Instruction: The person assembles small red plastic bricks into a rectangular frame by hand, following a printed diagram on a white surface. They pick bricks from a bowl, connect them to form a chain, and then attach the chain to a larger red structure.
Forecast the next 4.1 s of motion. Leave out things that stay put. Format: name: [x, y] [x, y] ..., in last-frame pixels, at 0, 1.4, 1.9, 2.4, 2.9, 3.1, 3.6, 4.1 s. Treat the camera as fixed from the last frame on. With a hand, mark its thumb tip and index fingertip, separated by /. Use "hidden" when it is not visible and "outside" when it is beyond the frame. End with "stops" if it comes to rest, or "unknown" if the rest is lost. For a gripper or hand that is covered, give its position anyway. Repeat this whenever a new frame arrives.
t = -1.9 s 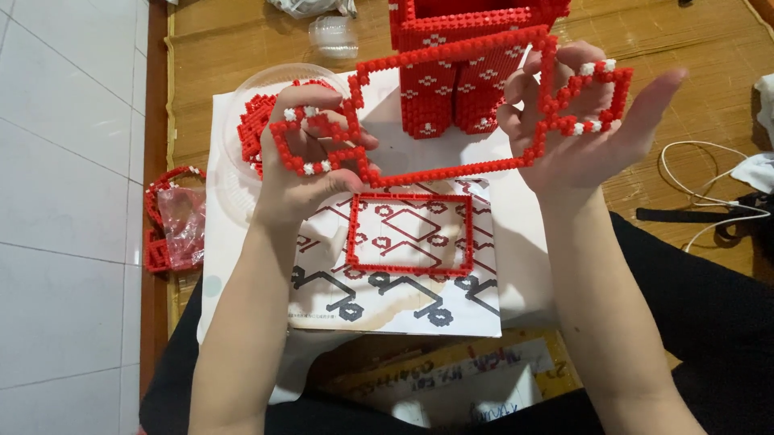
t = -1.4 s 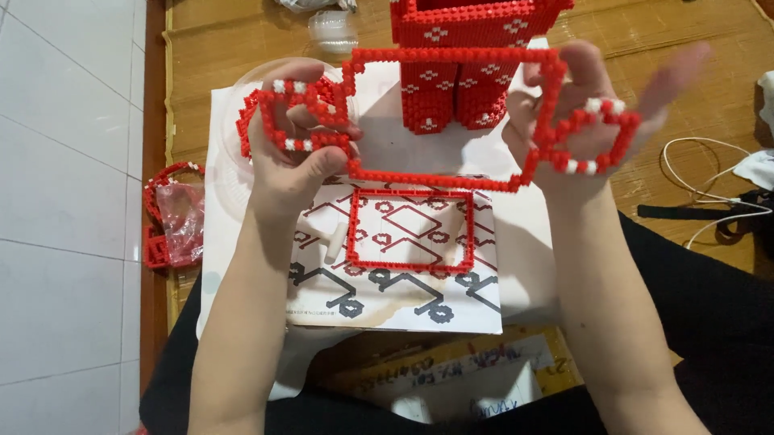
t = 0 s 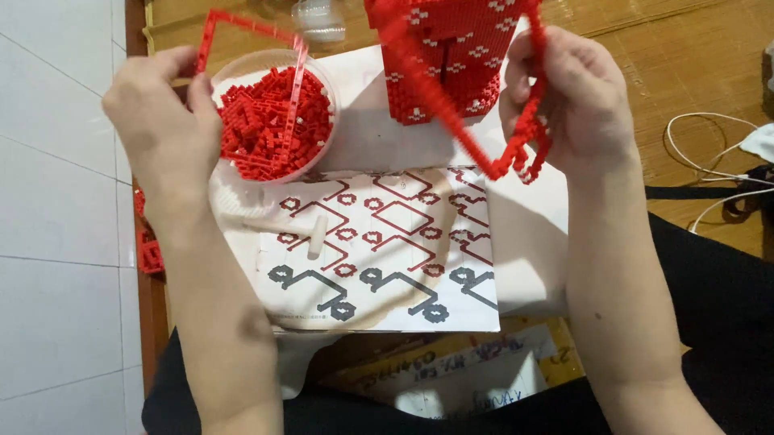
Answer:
red brick frame with red-and-white end loops: [478, 79] [261, 87] [303, 97] [309, 117] [409, 138] [424, 172] [403, 183] [326, 193]
plain rectangular red brick frame: [248, 91] [270, 112] stops
folded printed diagram sheet: [381, 250] [392, 253] [430, 226] [450, 248] [417, 268] [413, 270] [410, 250] [407, 208]
left hand: [194, 78]/[200, 54] [313, 129]/[332, 110] [318, 146]/[333, 132] [301, 156]/[327, 140] [390, 195]/[398, 148] [391, 213]/[418, 173] [362, 217]/[402, 196] [271, 230]/[311, 218]
right hand: [549, 44]/[516, 63] [457, 171]/[474, 162] [518, 154]/[519, 137] [563, 167]/[577, 124] [443, 195]/[444, 167] [421, 218]/[433, 193] [440, 191]/[447, 200] [493, 181]/[509, 186]

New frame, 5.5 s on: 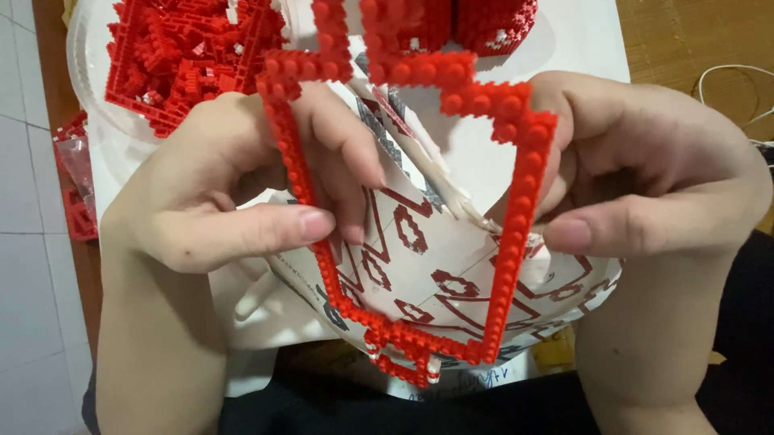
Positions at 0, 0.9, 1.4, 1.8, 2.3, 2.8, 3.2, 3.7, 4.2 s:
red brick frame with red-and-white end loops: [411, 193] [380, 179] [305, 155] [357, 190] [402, 210] [376, 197] [326, 195] [298, 192] [321, 203]
folded printed diagram sheet: [435, 248] [439, 254] [434, 242] [457, 252] [437, 244] [424, 238] [434, 222] [427, 209] [437, 218]
left hand: [326, 223]/[375, 192] [304, 210]/[339, 179] [204, 188]/[266, 142] [285, 125]/[300, 143] [359, 163]/[404, 130] [344, 138]/[344, 135] [308, 162]/[278, 148] [280, 150]/[280, 133] [285, 147]/[340, 104]
right hand: [562, 235]/[551, 207] [545, 256]/[560, 194] [539, 229]/[557, 167] [512, 200]/[561, 137] [494, 178]/[507, 125] [508, 221]/[535, 143] [546, 166]/[560, 86] [501, 103]/[548, 62] [577, 87]/[577, 135]

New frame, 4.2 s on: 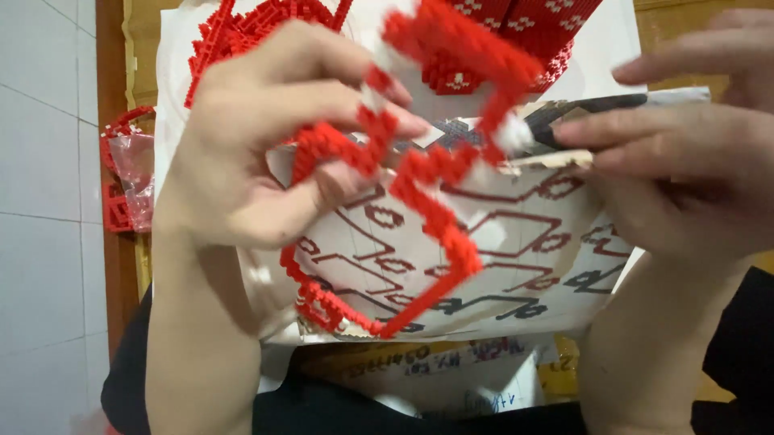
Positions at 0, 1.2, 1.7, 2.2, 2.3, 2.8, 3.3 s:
red brick frame with red-and-white end loops: [387, 205] [341, 225] [316, 198] [330, 166] [332, 172] [367, 183] [394, 211]
folded printed diagram sheet: [478, 230] [484, 234] [418, 175] [434, 162] [427, 162] [435, 157] [459, 177]
left hand: [368, 156]/[410, 125] [337, 103]/[364, 151] [379, 119]/[370, 98] [394, 125]/[371, 94] [400, 124]/[381, 105] [427, 147]/[384, 127] [370, 174]/[401, 157]
right hand: [606, 126]/[604, 167] [462, 187]/[489, 149] [446, 125]/[463, 105] [444, 91]/[448, 89] [432, 97]/[447, 89] [459, 145]/[468, 134] [493, 179]/[503, 111]

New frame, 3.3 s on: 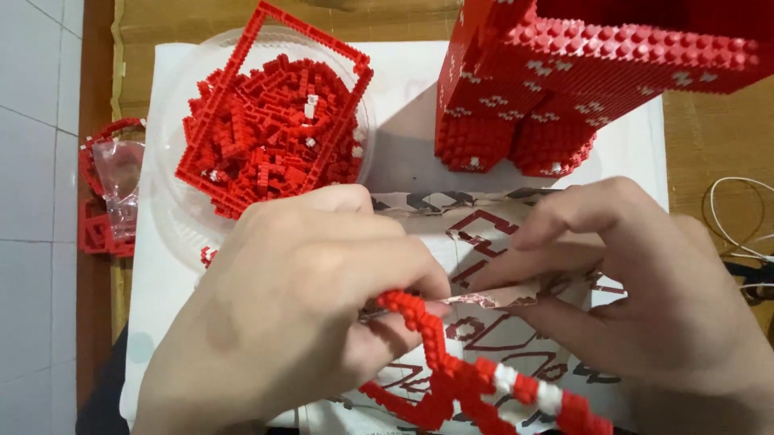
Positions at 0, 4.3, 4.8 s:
red brick frame with red-and-white end loops: [411, 356] [420, 346] [422, 342]
left hand: [385, 298]/[423, 296] [410, 309]/[454, 322] [409, 307]/[451, 318]

